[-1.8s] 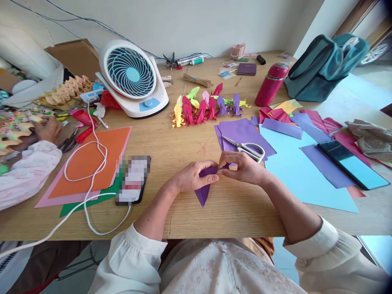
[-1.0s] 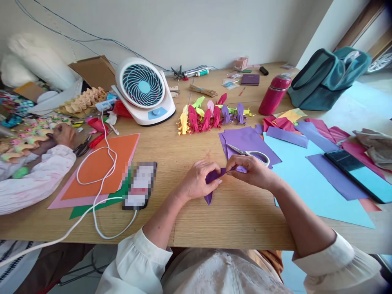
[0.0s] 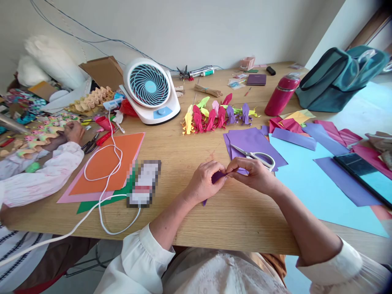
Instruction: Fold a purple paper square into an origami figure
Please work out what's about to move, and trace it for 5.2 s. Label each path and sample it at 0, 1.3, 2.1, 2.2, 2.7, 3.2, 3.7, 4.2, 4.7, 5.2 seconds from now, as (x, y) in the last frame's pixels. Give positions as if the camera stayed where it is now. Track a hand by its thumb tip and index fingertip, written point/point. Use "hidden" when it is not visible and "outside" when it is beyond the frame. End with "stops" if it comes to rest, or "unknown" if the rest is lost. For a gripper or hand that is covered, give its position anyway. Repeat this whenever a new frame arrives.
purple folded origami paper: (216, 177) (210, 172) (208, 172) (209, 172) (210, 173) (212, 173) (214, 186) (222, 185) (228, 185) (223, 179)
left hand: (224, 176)/(224, 176) (219, 168)/(223, 167) (219, 168)/(222, 167) (219, 168)/(222, 167) (220, 168)/(222, 168) (221, 170)/(224, 167) (220, 168)/(220, 169) (222, 166)/(216, 165) (224, 168)/(221, 169) (217, 162)/(213, 164)
right hand: (229, 174)/(227, 174) (224, 168)/(222, 168) (223, 168)/(222, 169) (224, 167)/(223, 167) (224, 168)/(224, 168) (225, 167)/(226, 170) (230, 160)/(228, 161) (222, 170)/(223, 172) (223, 171)/(225, 174) (224, 166)/(224, 168)

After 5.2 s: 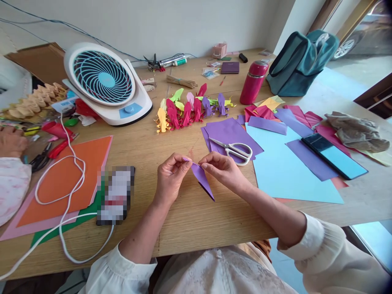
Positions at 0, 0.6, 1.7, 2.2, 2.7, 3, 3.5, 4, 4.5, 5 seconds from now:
purple folded origami paper: (202, 179) (205, 183) (198, 183) (198, 186) (214, 189) (214, 192) (217, 200) (218, 198) (219, 200) (218, 203)
left hand: (192, 162)/(190, 164) (198, 167)/(196, 170) (203, 169)/(203, 171) (202, 175)/(202, 170) (214, 185)/(219, 180) (212, 186)/(218, 182) (213, 190)/(220, 189) (212, 189)/(219, 188) (210, 190)/(217, 192) (210, 193)/(217, 195)
right hand: (201, 164)/(201, 167) (200, 171)/(201, 174) (202, 176)/(201, 172) (207, 176)/(206, 176) (222, 184)/(218, 184) (223, 187)/(216, 188) (224, 198)/(217, 195) (225, 229)/(217, 208) (228, 227)/(216, 215) (229, 226)/(221, 219)

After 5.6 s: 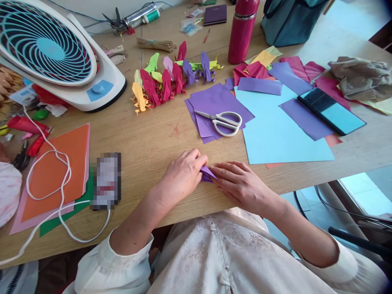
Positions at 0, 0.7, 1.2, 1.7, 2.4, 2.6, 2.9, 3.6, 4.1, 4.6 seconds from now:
purple folded origami paper: (206, 173) (203, 175) (201, 178) (205, 154) (202, 152) (204, 152) (200, 154) (203, 156) (202, 156) (199, 153)
left hand: (198, 170)/(205, 169) (200, 167)/(202, 166) (203, 173)/(202, 175) (198, 151)/(195, 154) (196, 154)/(201, 152) (198, 154)/(205, 153) (197, 154)/(200, 156) (198, 155)/(199, 159) (198, 153)/(199, 158) (195, 153)/(197, 156)
right hand: (221, 186)/(210, 181) (223, 187)/(212, 180) (225, 187)/(211, 179) (213, 153)/(211, 155) (203, 154)/(205, 152) (202, 154)/(206, 154) (202, 156)/(205, 154) (205, 153)/(202, 154) (205, 153)/(203, 157) (204, 157)/(201, 154)

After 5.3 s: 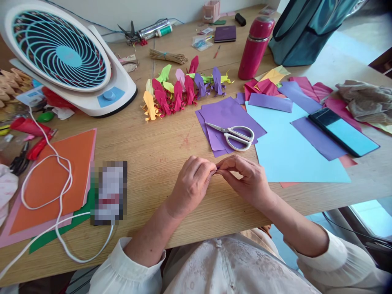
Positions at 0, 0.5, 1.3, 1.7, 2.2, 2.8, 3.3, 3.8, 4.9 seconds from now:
purple folded origami paper: (216, 170) (217, 172) (211, 176) (210, 183) (212, 179) (206, 170) (205, 168) (211, 165) (214, 168)
left hand: (213, 171)/(217, 173) (213, 171)/(218, 168) (212, 168)/(212, 174) (212, 170)/(208, 178) (212, 172)/(212, 178) (207, 167)/(207, 171) (206, 165)/(205, 167) (206, 167)/(206, 166) (207, 172)/(208, 171)
right hand: (221, 170)/(220, 172) (221, 169)/(221, 169) (216, 170)/(219, 171) (215, 170)/(216, 174) (216, 170)/(220, 173) (223, 165)/(223, 168) (223, 166)/(225, 169) (233, 170)/(230, 172) (234, 172)/(229, 176)

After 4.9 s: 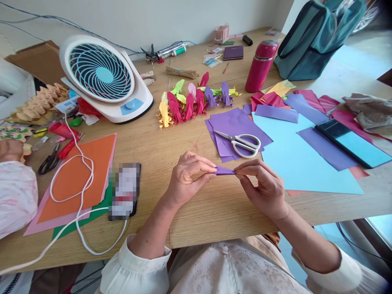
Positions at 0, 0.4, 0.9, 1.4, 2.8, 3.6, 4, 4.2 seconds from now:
purple folded origami paper: (222, 171) (219, 174) (221, 172) (219, 175) (224, 173) (212, 172) stops
left hand: (216, 174)/(217, 174) (221, 178)/(222, 177) (215, 173)/(215, 177) (220, 177)/(220, 176) (220, 177)/(223, 179) (207, 165)/(206, 168) (211, 168)/(210, 164) (212, 169)/(210, 168)
right hand: (242, 175)/(236, 178) (237, 179)/(230, 180) (238, 177)/(234, 179) (231, 177)/(228, 180) (228, 179)/(224, 182) (233, 175)/(230, 176) (229, 175)/(232, 182) (227, 178)/(230, 183)

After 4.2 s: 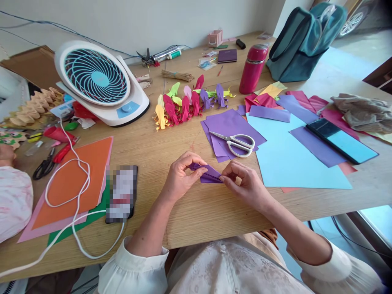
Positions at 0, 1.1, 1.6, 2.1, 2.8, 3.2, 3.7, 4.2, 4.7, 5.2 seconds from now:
purple folded origami paper: (208, 173) (211, 179) (214, 177) (216, 179) (214, 181) (214, 171) (220, 165) (225, 159) (220, 162) (222, 168)
left hand: (207, 169)/(206, 168) (208, 162)/(215, 168) (214, 174)/(217, 165) (216, 177)/(218, 174) (218, 177)/(220, 177) (216, 184)/(224, 185) (219, 185)/(228, 186) (221, 175)/(217, 171) (219, 178)/(215, 179) (222, 181)/(219, 182)
right hand: (222, 177)/(225, 182) (222, 178)/(220, 179) (223, 177)/(215, 174) (223, 176)/(221, 179) (223, 179)/(218, 180) (226, 166)/(224, 175) (224, 172)/(229, 182) (224, 171)/(229, 180) (225, 167)/(228, 175) (222, 171)/(226, 175)

